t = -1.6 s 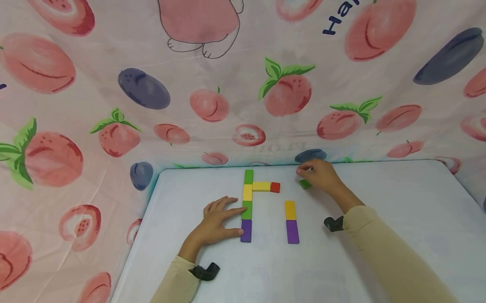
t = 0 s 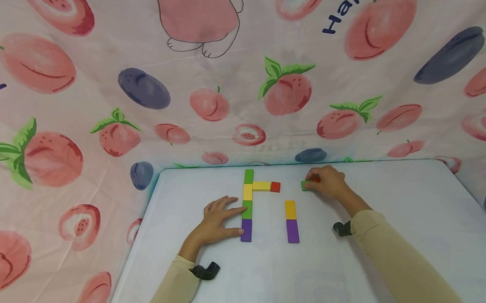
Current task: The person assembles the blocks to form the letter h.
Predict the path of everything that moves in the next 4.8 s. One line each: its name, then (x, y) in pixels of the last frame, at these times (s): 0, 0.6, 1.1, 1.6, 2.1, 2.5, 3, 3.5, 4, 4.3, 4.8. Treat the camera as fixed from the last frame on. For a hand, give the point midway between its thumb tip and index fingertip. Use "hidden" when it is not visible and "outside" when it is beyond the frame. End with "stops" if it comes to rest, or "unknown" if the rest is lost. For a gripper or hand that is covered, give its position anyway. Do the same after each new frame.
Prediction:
small green square block: (305, 185) (301, 187) (293, 189) (287, 191) stops
right hand: (306, 183) (300, 183) (293, 184) (288, 186) (285, 186) (285, 187) (288, 187) (290, 188) (290, 187) (292, 185) (312, 175)

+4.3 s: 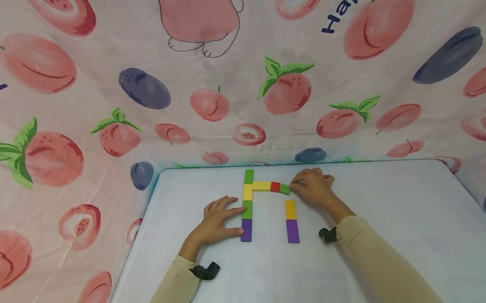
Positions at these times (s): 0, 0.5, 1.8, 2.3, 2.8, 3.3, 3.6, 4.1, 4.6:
small orange square block: hidden hidden (317, 182) (316, 179) (310, 181) (304, 184) (300, 186) (294, 190) (291, 192)
right hand: (292, 185) (312, 175) (318, 181) (317, 178) (312, 180) (306, 183) (302, 185) (295, 189) (292, 190)

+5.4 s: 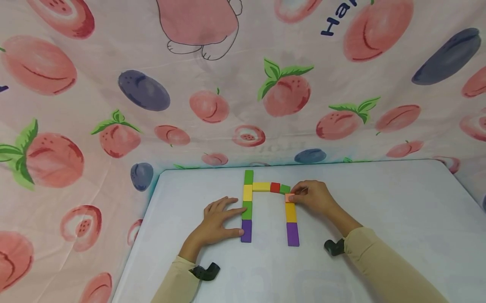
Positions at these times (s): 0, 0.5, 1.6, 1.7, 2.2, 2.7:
right hand: (290, 196) (290, 197) (290, 205) (290, 204) (290, 204) (289, 214)

